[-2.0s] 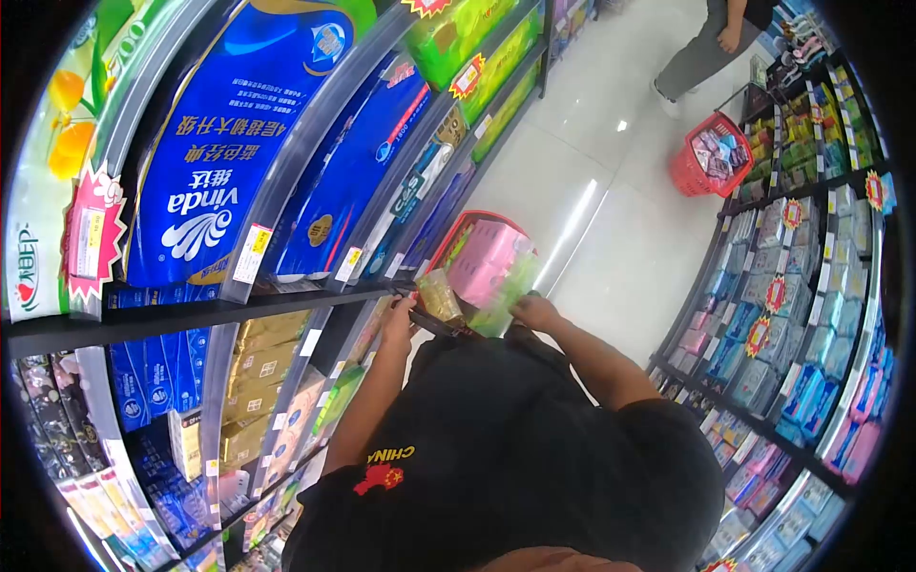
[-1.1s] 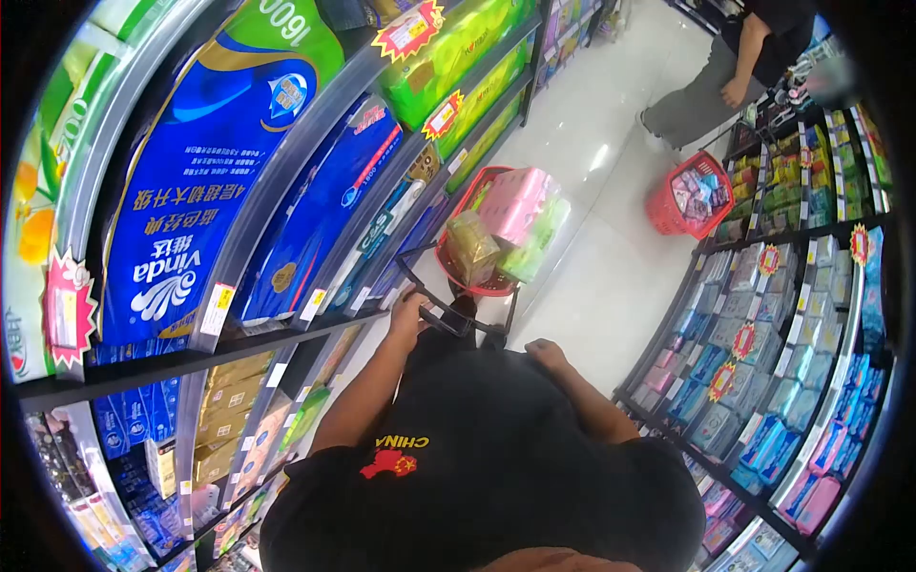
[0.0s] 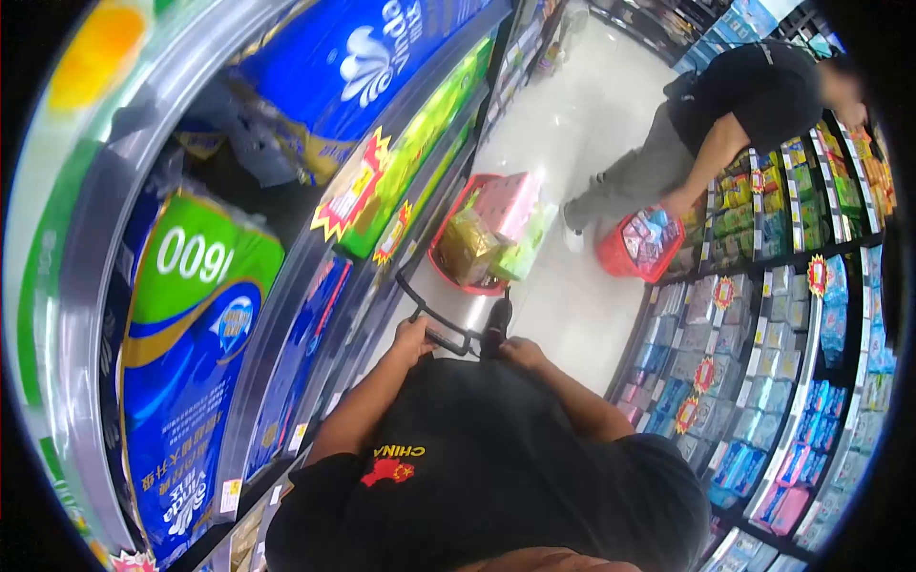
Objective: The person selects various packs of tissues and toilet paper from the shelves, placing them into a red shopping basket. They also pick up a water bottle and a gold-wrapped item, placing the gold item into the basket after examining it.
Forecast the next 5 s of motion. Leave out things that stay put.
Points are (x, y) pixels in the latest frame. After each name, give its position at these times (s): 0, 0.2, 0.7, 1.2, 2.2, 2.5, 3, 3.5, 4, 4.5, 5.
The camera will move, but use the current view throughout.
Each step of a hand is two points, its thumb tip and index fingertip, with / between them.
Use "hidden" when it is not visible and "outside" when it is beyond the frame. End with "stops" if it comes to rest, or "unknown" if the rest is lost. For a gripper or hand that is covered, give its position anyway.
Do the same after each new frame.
red wheeled shopping basket: (482, 237) (493, 224) (528, 189) (532, 154) (525, 118) (533, 104) (549, 106) (527, 104) (537, 105) (551, 107) (549, 104)
left hand: (427, 318)/(430, 320) (437, 303)/(438, 304) (483, 263)/(480, 266) (506, 219)/(505, 221) (501, 170)/(497, 176) (518, 138)/(514, 151) (497, 146)/(486, 160) (497, 177)/(490, 193) (498, 185)/(490, 200) (481, 183)/(475, 196) (469, 208)/(465, 217)
right hand: (501, 347)/(504, 345) (518, 316)/(520, 318) (548, 266)/(547, 268) (526, 251)/(522, 241) (510, 197)/(518, 197) (527, 165)/(532, 168) (538, 154)/(533, 157) (513, 150)/(508, 151) (523, 145)/(518, 147) (557, 154)/(553, 154) (557, 159)/(554, 163)

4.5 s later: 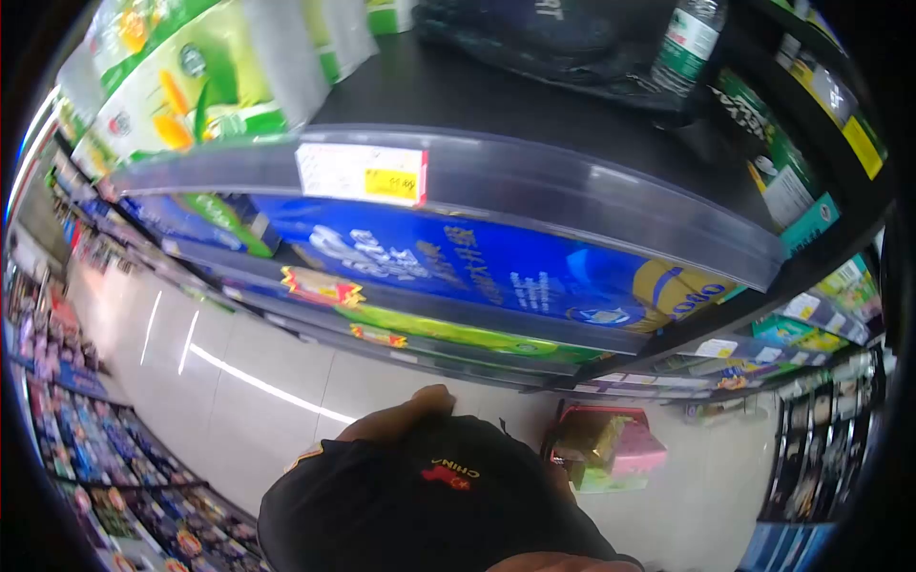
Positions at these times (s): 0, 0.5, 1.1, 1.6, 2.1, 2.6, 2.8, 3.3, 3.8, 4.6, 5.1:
red wheeled shopping basket: (598, 445) (595, 442) (601, 442) (593, 442) (593, 442) (593, 442) (593, 442) (593, 442) (593, 442) (593, 442) (623, 449)
left hand: (454, 402)/(446, 400) (438, 398)/(434, 397) (429, 397)/(424, 396) (441, 403)/(442, 397) (461, 387)/(458, 388) (452, 377)/(448, 376) (446, 375)/(441, 376) (425, 390)/(422, 384) (455, 406)/(451, 397) (467, 423)/(462, 412) (501, 441)/(495, 427)
right hand: (535, 469)/(537, 464) (520, 470)/(521, 468) (514, 464)/(518, 463) (679, 418)/(673, 412) outside outside outside unknown

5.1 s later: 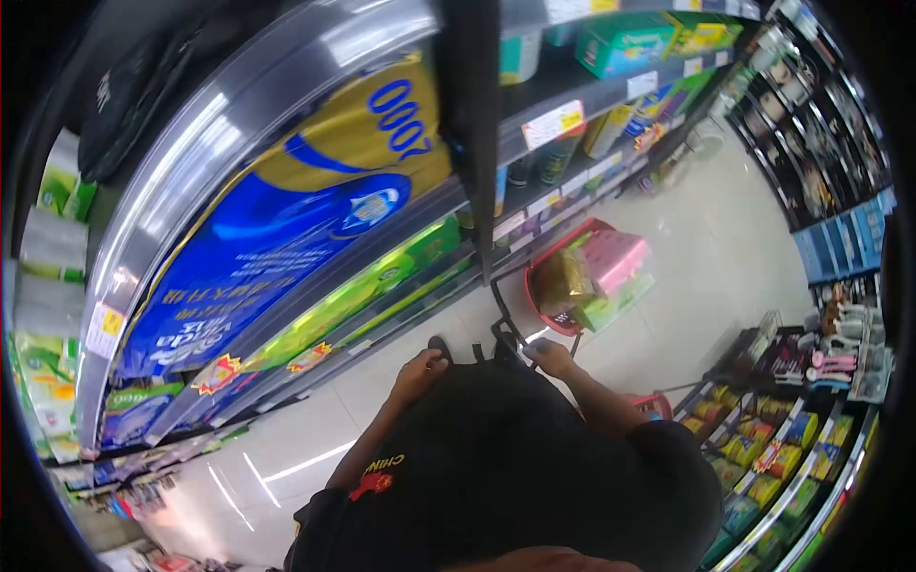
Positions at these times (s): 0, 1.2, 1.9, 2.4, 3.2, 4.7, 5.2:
red wheeled shopping basket: (577, 277) (571, 291) (536, 337) (495, 344) hidden hidden hidden
left hand: (444, 363)/(437, 353) (438, 397)/(429, 389) (391, 489)/(395, 491) (372, 490)/(378, 490) (311, 471)/(317, 470) (252, 531)/(262, 533) (236, 523)/(242, 523)
right hand: (525, 351)/(531, 350) (531, 365)/(539, 369) (507, 386)/(507, 390) (453, 384)/(460, 386) (342, 390)/(352, 391) (250, 455)/(257, 454) unknown

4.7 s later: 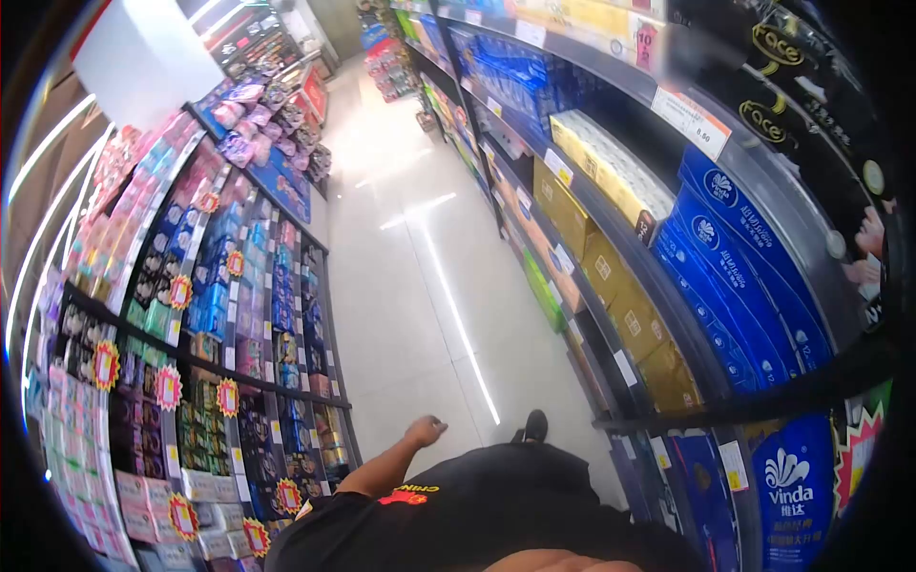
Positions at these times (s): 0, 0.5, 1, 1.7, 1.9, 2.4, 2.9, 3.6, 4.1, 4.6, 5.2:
red wheeled shopping basket: hidden hidden hidden hidden hidden (540, 464) (505, 421) (495, 413) stops
gold-wrapped tissue pack: outside outside outside outside outside outside outside (477, 337) (483, 341) (486, 347) (483, 279)
left hand: (448, 426)/(440, 428) (454, 385)/(450, 384) (393, 345)/(391, 352) (392, 288)/(391, 292) (403, 259)/(401, 266) (427, 212)/(425, 218) (428, 205)/(428, 209) (432, 211)/(435, 214) (442, 217)/(444, 217) (444, 223)/(448, 223) (465, 205)/(466, 211)

